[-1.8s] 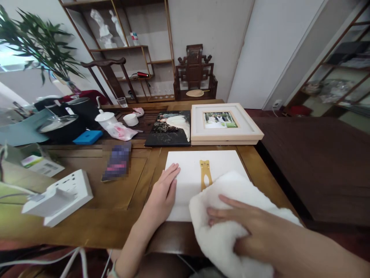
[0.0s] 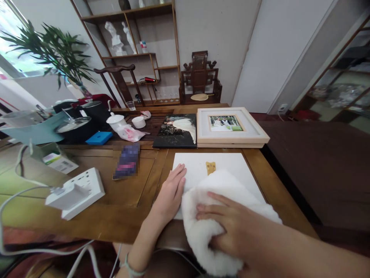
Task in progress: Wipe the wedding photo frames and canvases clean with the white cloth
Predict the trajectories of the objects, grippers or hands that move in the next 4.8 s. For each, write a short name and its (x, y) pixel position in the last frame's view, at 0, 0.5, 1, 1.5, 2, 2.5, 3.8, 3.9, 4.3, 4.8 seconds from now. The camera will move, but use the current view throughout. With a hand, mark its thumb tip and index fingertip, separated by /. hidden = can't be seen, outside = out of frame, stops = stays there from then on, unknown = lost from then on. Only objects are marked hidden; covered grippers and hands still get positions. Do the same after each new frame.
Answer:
white cloth: (223, 215) (210, 189) (218, 183) (195, 161) (258, 168) (246, 163) (271, 220) (274, 226) (244, 164) (257, 217)
right hand: (226, 268)/(208, 247) (207, 219)/(197, 214) (219, 200)/(215, 195) (184, 161)/(186, 162) (246, 159)/(247, 160) (243, 178)/(235, 175) unknown

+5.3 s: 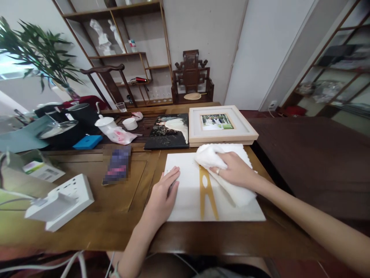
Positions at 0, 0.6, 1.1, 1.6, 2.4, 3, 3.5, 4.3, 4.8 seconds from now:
white cloth: (225, 166) (231, 202) (211, 177) (210, 181) (205, 193) (201, 203) (195, 140) (246, 159) (235, 157)
right hand: (215, 168)/(214, 170) (232, 223)/(219, 216) (206, 207)/(197, 199) (220, 197)/(207, 195) unknown

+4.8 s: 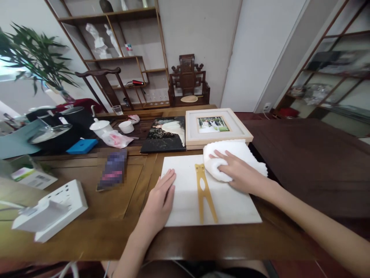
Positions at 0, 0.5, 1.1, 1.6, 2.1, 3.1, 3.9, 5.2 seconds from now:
white cloth: (231, 159) (256, 213) (230, 161) (225, 163) (219, 165) (213, 190) (207, 172) (207, 208)
right hand: (238, 174)/(224, 177) (274, 245)/(252, 247) (237, 178)/(224, 178) unknown

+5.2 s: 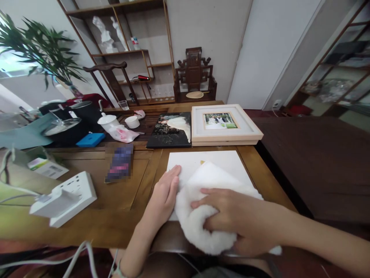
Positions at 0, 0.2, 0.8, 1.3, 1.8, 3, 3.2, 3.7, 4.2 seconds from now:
white cloth: (213, 205) (211, 174) (211, 158) (241, 160) (257, 200) (247, 203) (237, 173) (241, 202) (225, 163)
right hand: (223, 239)/(208, 237) (221, 192)/(206, 188) (206, 159)/(201, 160) (245, 167)/(233, 165) (282, 233)/(251, 229) (277, 233)/(245, 218) (236, 184)/(220, 174) (251, 237)/(231, 238) (221, 174)/(206, 164)

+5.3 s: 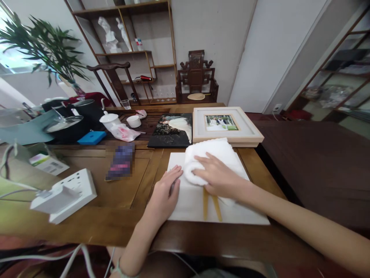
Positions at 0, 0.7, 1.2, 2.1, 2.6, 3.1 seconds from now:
white cloth: (213, 163) (215, 165) (208, 208) (216, 160) (264, 148) (242, 172)
left hand: (179, 181)/(186, 172) (180, 180)/(185, 170) (174, 176)/(180, 167) (178, 180)/(183, 172) stops
right hand: (208, 181)/(191, 175) (210, 177)/(196, 170) (217, 252)/(199, 251) (209, 160)/(204, 162) (271, 169)/(270, 175) (255, 197)/(229, 193)

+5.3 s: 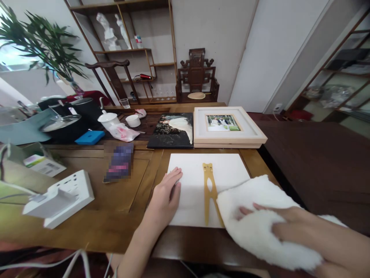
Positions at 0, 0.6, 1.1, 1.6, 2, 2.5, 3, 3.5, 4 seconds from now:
white cloth: hidden (234, 179) (234, 196) (220, 180) (221, 198) (215, 180) (217, 175) (209, 211) (206, 159)
left hand: (180, 183)/(185, 174) (179, 184)/(185, 174) (178, 184)/(186, 175) (177, 185)/(184, 175) (176, 185)/(185, 174) (176, 185)/(184, 173) (176, 185)/(185, 173) (175, 183)/(178, 166) (181, 185)/(186, 176)

